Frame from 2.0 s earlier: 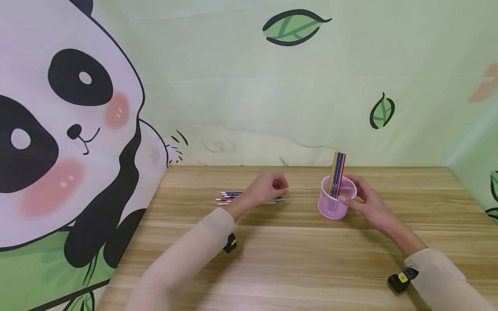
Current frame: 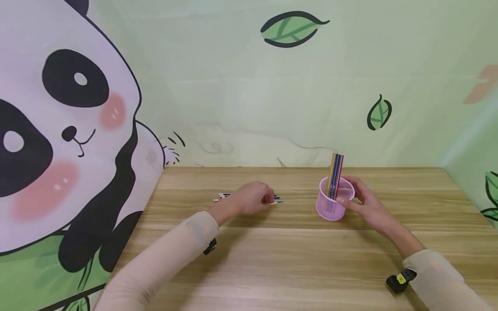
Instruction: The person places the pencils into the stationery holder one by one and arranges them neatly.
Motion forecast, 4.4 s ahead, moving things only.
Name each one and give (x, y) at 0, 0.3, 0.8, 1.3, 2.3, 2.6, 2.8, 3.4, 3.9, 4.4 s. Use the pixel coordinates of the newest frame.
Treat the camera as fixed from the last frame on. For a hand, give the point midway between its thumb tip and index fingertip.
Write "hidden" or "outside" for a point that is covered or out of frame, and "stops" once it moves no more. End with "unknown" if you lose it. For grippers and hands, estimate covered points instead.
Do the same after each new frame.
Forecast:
yellow pencil: hidden (253, 210) (274, 216) (297, 195) (331, 162) (330, 175) (328, 179) (325, 182) (325, 182) (330, 181)
left hand: (267, 201) (271, 201) (286, 197) (301, 171) (320, 141) (324, 154) (321, 158) (317, 161) (316, 161) (293, 171)

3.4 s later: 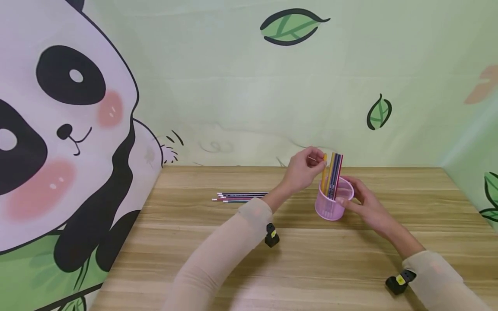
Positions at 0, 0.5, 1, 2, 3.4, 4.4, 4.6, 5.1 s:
teal pencil: (251, 201) (251, 201) (251, 201) (251, 202) (254, 206) (286, 193) (300, 188) (321, 161)
left hand: (316, 161) (315, 160) (292, 171) (269, 198) (272, 198) (294, 178) (302, 169) (313, 142)

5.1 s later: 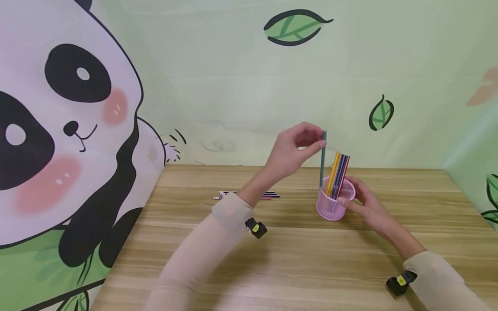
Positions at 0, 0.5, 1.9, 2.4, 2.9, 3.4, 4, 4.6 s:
teal pencil: (323, 161) (330, 170) (329, 179) stops
left hand: (315, 141) (323, 147) (304, 171) (273, 179) (260, 192) (260, 196) (261, 199) (266, 195)

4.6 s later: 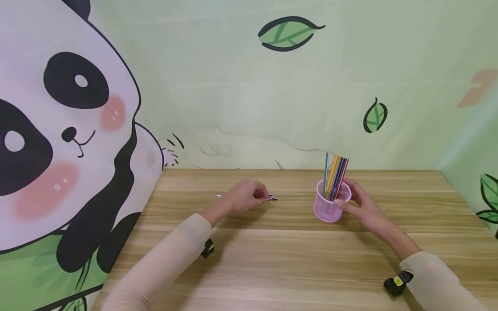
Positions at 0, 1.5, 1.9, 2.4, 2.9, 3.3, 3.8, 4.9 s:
red pencil: (244, 207) (310, 164) (328, 171) (329, 180) stops
left hand: (263, 198) (302, 148) (319, 151) (322, 160) (321, 164) (317, 167) (284, 172) (263, 196)

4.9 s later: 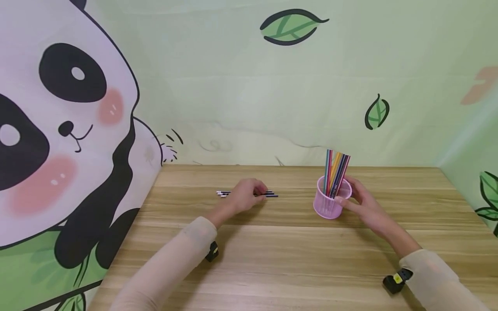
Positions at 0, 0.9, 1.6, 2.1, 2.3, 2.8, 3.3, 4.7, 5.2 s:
dark striped pencil: (248, 196) (249, 204) (250, 205) (253, 207) (257, 206) (283, 195) (317, 177) (334, 178) (335, 180)
left hand: (263, 192) (264, 200) (265, 200) (267, 198) (272, 194) (290, 179) (314, 164) (326, 161) (326, 166)

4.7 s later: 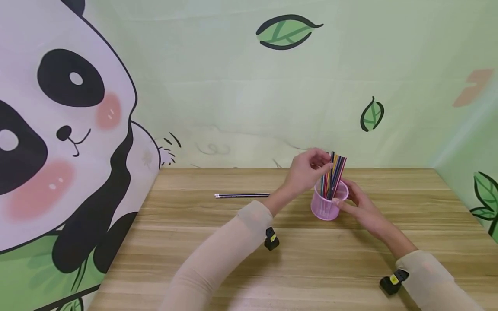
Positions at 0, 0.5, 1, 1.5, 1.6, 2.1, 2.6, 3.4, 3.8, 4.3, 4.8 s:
dark pencil with white eraser: (243, 197) (243, 197) (243, 197) (243, 197) (243, 197) (243, 197) (243, 196) (243, 199) (244, 201) (244, 205) (258, 193)
left hand: (322, 162) (322, 168) (320, 171) (294, 166) (286, 166) (265, 185) (261, 191) (263, 197) (264, 199) (264, 200) (271, 177)

